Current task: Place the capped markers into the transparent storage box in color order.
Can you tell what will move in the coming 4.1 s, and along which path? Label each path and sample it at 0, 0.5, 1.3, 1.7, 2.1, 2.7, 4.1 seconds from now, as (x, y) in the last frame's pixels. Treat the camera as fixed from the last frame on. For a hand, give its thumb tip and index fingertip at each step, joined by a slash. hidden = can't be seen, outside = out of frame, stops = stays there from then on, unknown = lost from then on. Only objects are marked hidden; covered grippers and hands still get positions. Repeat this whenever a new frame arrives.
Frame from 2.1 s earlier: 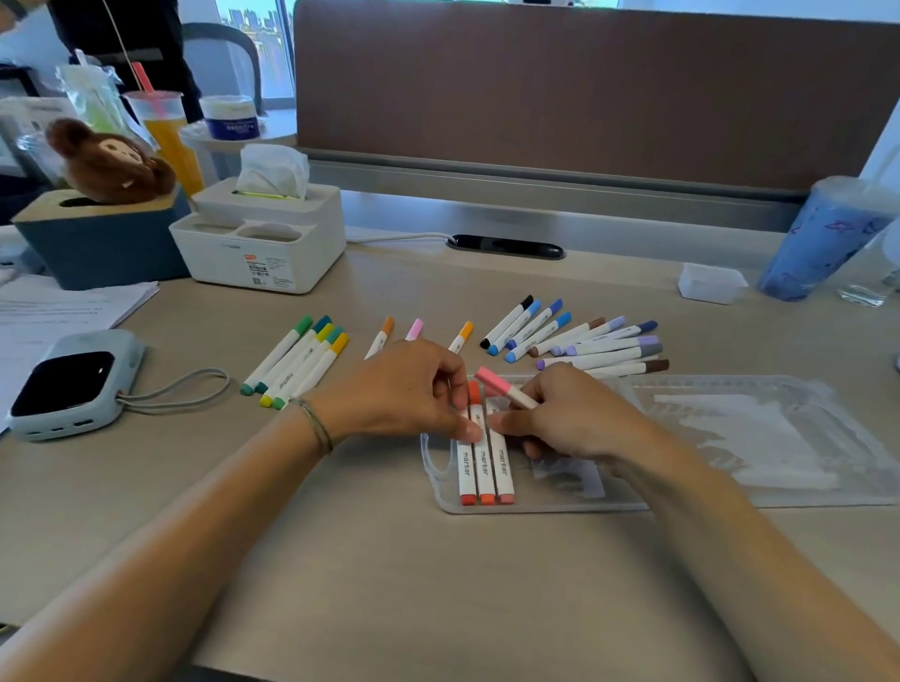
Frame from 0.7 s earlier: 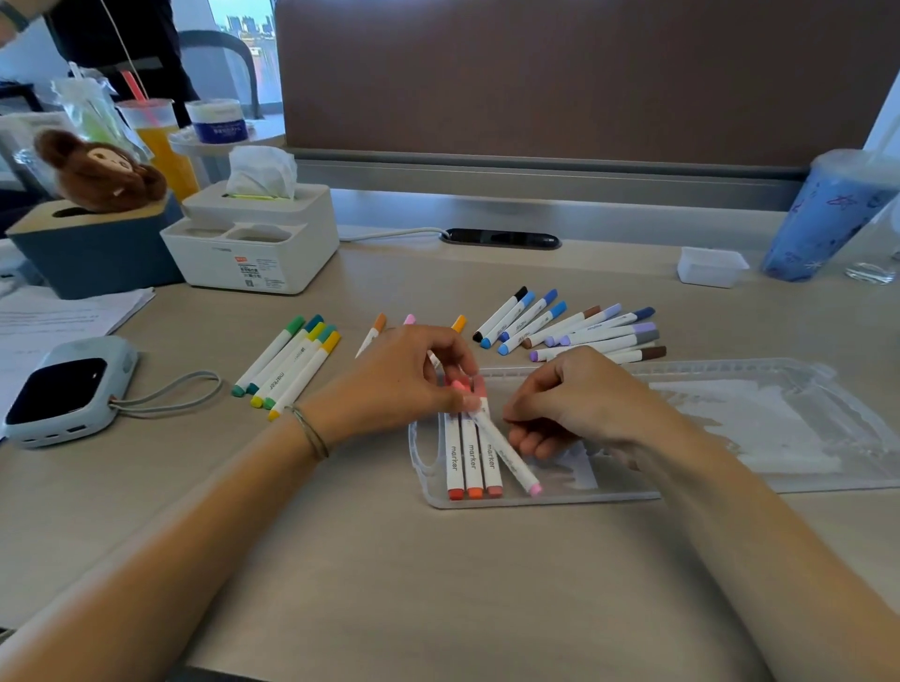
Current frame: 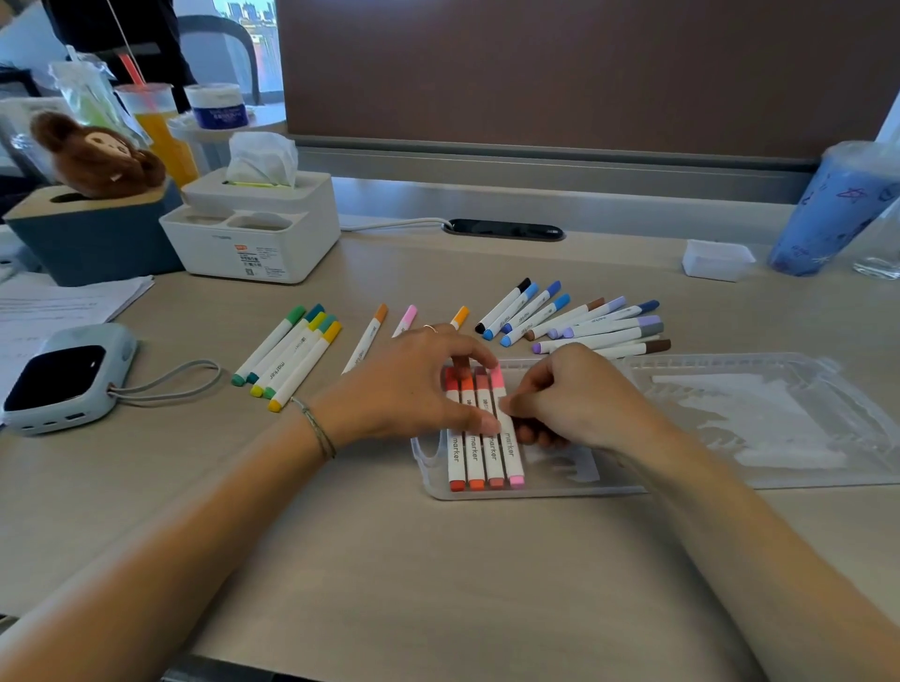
light pink-capped marker: (402, 326) (397, 328) (391, 329) (373, 311) (365, 285) (466, 316) (524, 430)
bright orange-capped marker: (456, 322) (456, 322) (429, 346) (433, 342) (433, 352) (500, 324) (552, 370)
left hand: (500, 418)/(500, 364) (471, 368)/(465, 353) (417, 336)/(376, 334) (375, 303)/(366, 327) (370, 289)/(370, 296) (475, 331)/(468, 312) (523, 356)/(516, 344)
right hand: (502, 402)/(513, 420) (498, 399)/(515, 417) (431, 301)/(429, 330) (462, 299)/(462, 324) (422, 322)/(454, 335) (491, 318)/(478, 328) (521, 369)/(524, 399)

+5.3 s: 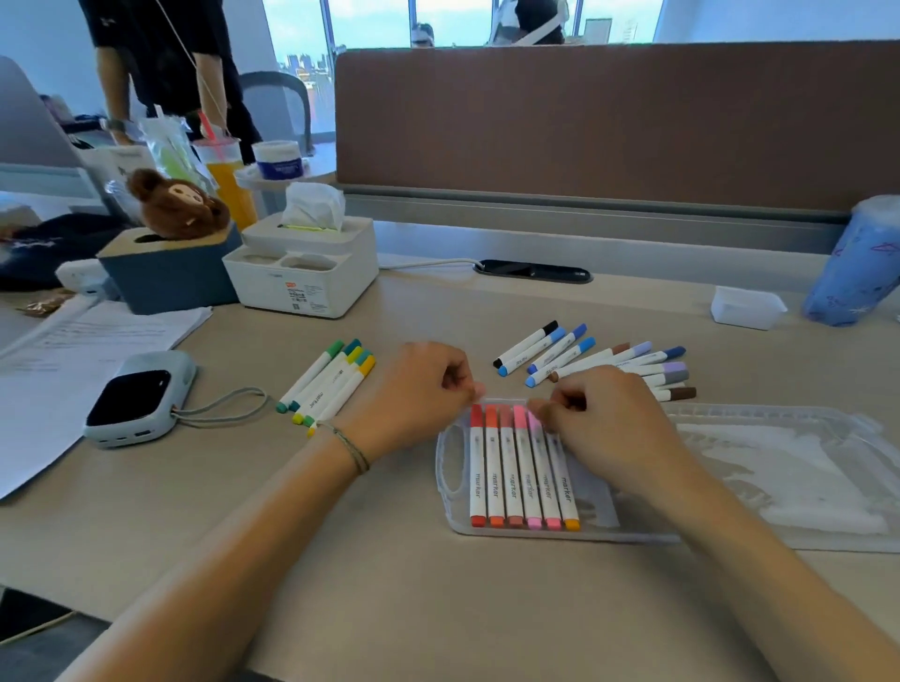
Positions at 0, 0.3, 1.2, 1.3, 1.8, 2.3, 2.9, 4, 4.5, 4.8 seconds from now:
tan orange-capped marker: (406, 356) (410, 348) (276, 386) (275, 388) (291, 389) (473, 404) (575, 456) (575, 469) (568, 454) (568, 454)
lemon yellow-capped marker: (328, 385) (328, 385) (328, 385) (320, 391) (335, 360) (551, 391) (606, 432) (605, 449) (592, 465) (594, 468)
left hand: (483, 383)/(466, 394) (423, 374)/(396, 363) (283, 380)/(281, 367) (282, 381)/(278, 368) (299, 381)/(290, 341) (484, 401)/(481, 338) (602, 448)/(580, 381) (599, 494)/(576, 404) (594, 490)/(573, 399) (591, 488)/(575, 407)
right hand: (528, 398)/(549, 431) (487, 372)/(510, 406) (339, 362)/(349, 364) (332, 365)/(347, 358) (340, 343)/(342, 354) (536, 371)/(534, 389) (590, 407)/(589, 421) (574, 436)/(588, 448) (562, 442)/(589, 461) (563, 441)/(594, 469)

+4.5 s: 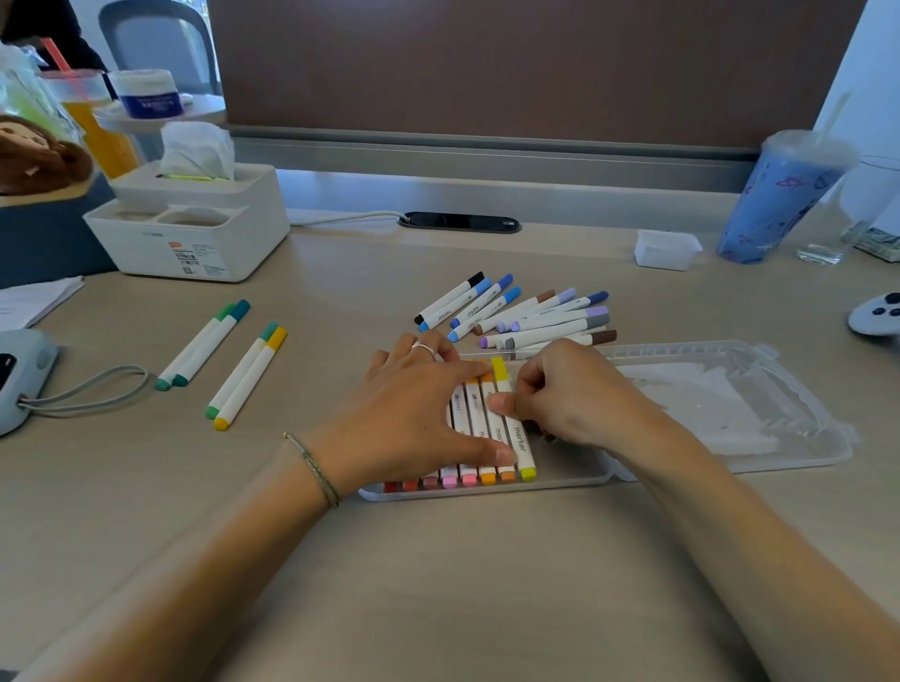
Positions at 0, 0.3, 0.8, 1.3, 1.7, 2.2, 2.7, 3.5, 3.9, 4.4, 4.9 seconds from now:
golden yellow-capped marker: (250, 378) (250, 378) (245, 364) (239, 349) (132, 387) (151, 375) (392, 335) (547, 366) (532, 394) (547, 332) (544, 320)
dark teal-capped marker: (211, 343) (211, 343) (211, 343) (211, 343) (211, 343) (203, 321) (477, 314) (585, 340) (574, 353) (639, 327) (596, 329)
left hand: (514, 443)/(495, 351) (510, 441)/(497, 360) (271, 346)/(259, 346) (227, 359)/(229, 331) (128, 364)/(110, 315) (142, 383)/(137, 324) (377, 362)/(390, 332) (511, 325)/(525, 306) (518, 335)/(531, 320) (486, 342)/(479, 341) (542, 375)/(528, 359)
right hand: (484, 397)/(511, 414) (485, 396)/(517, 421) (360, 327)/(403, 368) (276, 328)/(292, 356) (206, 323)/(216, 317) (202, 318)/(206, 329) (470, 326)/(453, 326) (540, 343)/(543, 381) (519, 365)/(535, 383) (592, 302)/(570, 321) (545, 315)/(539, 343)

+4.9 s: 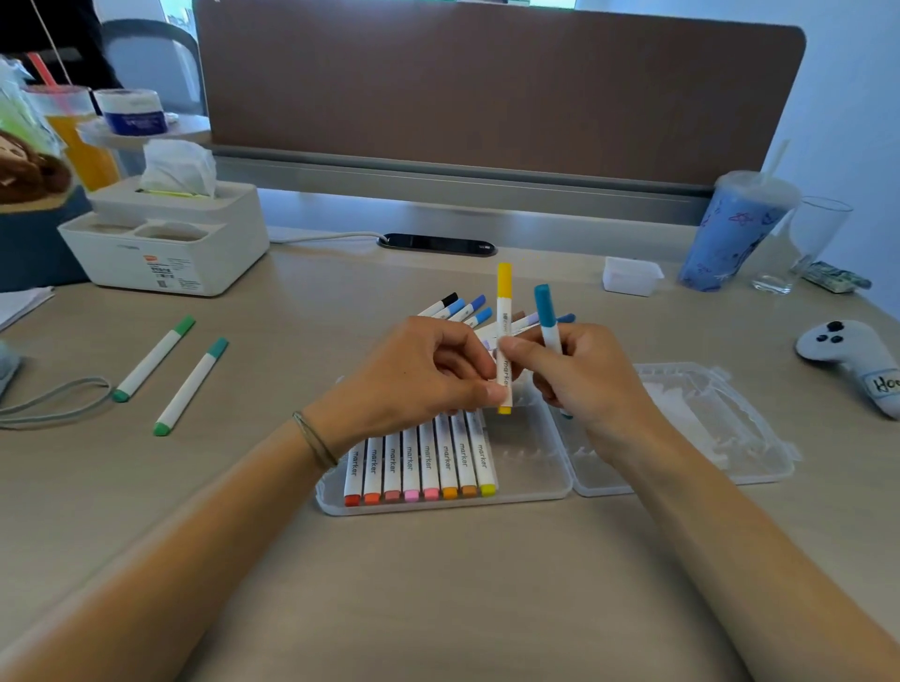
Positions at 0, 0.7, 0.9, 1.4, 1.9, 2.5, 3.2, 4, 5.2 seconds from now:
golden yellow-capped marker: (505, 339) (492, 427) (492, 434) stops
dark teal-capped marker: (554, 349) (527, 395) (523, 398) (521, 396) (500, 409) (509, 432) (503, 438) stops
turquoise-capped marker: (191, 387) (191, 387) (191, 387) (191, 387) (191, 387) (191, 387) (191, 387) (191, 387) (521, 370)
green-capped marker: (153, 359) (153, 359) (153, 359) (153, 359) (153, 359) (153, 359) (153, 359) (155, 352) (463, 369)
left hand: (504, 392)/(491, 377) (473, 423)/(453, 393) (476, 414)/(455, 392) (470, 343)/(479, 344) (473, 358)/(487, 340) (479, 405)/(477, 369) (354, 354)/(366, 353) (161, 337)/(158, 302) (470, 344)/(469, 307)
right hand: (508, 334)/(502, 361) (483, 418)/(507, 423) (481, 427)/(503, 416) (503, 358)/(492, 381) (492, 386)/(490, 401) (498, 413)/(513, 417) (397, 357)/(392, 365) (215, 361)/(238, 374) (518, 370)/(507, 372)

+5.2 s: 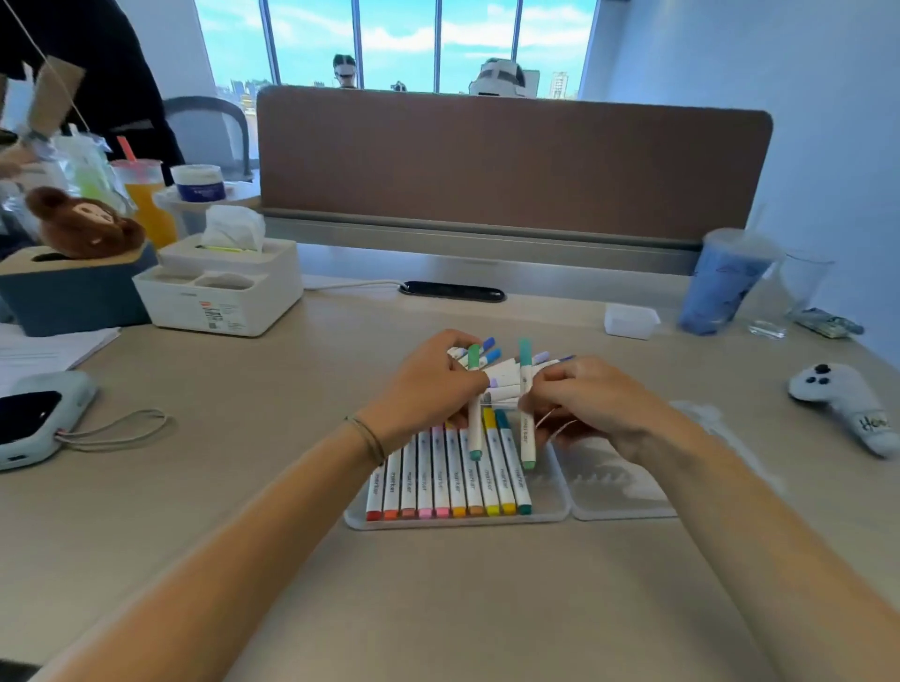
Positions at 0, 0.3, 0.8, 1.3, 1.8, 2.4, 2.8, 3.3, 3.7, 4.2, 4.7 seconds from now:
turquoise-capped marker: (526, 404) (537, 418) (532, 459) (527, 459) (509, 469) stops
green-capped marker: (475, 402) (479, 414) (473, 427) (500, 433) (517, 422) (543, 457) (538, 463) (521, 476) stops
black-capped marker: (444, 353) (444, 353) (444, 353) (444, 353) (444, 353) (444, 353) (444, 353) (444, 353) (444, 353) (431, 359) (502, 358)
left hand: (482, 380)/(481, 347) (490, 397)/(493, 362) (484, 407)/(487, 371) (504, 404)/(504, 369) (506, 399)/(513, 352) (520, 446)/(517, 411) (521, 467)/(517, 416) (444, 350)/(452, 353) (439, 345)/(440, 346) (445, 351)/(445, 338) (524, 374)/(525, 370)
right hand: (523, 403)/(514, 406) (534, 408)/(525, 423) (521, 440)/(532, 447) (518, 431)/(530, 444) (507, 410)/(513, 435) (539, 437)/(545, 444) (520, 457)/(544, 458) (532, 375)/(547, 398) (524, 354)/(537, 379) (550, 344)/(555, 366) (593, 352)/(583, 365)

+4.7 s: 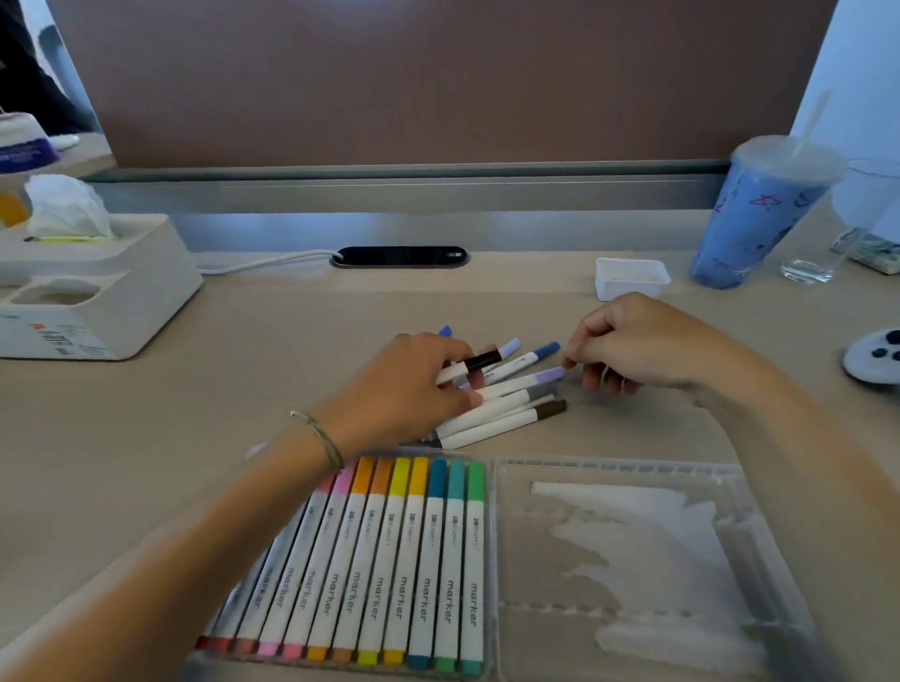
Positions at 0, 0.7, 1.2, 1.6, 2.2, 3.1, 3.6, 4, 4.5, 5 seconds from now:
black-capped marker: (447, 374) (469, 396) (466, 408) (478, 417) (468, 416) (486, 453) (511, 548) (511, 556) (512, 585) (511, 576)
dark brown-capped marker: (503, 425) (522, 454) (518, 454) (520, 453) (524, 448) (552, 424) (601, 428) (610, 436) (618, 436) (554, 512)
left hand: (481, 391)/(483, 384) (496, 403)/(492, 391) (478, 365)/(504, 383) (490, 375)/(495, 388) (469, 382)/(482, 338) (479, 397)/(499, 369) (526, 483)/(533, 441) (531, 498)/(531, 441) (542, 627)/(529, 471) (517, 557)/(523, 468)
right hand: (577, 348)/(564, 369) (579, 447)/(583, 440) (554, 453)/(575, 442) (567, 447)/(573, 447) (576, 451)/(581, 442) (574, 419)/(580, 418) (628, 411)/(621, 414) (634, 414)/(633, 415) (639, 415)/(626, 410) (536, 477)/(540, 484)

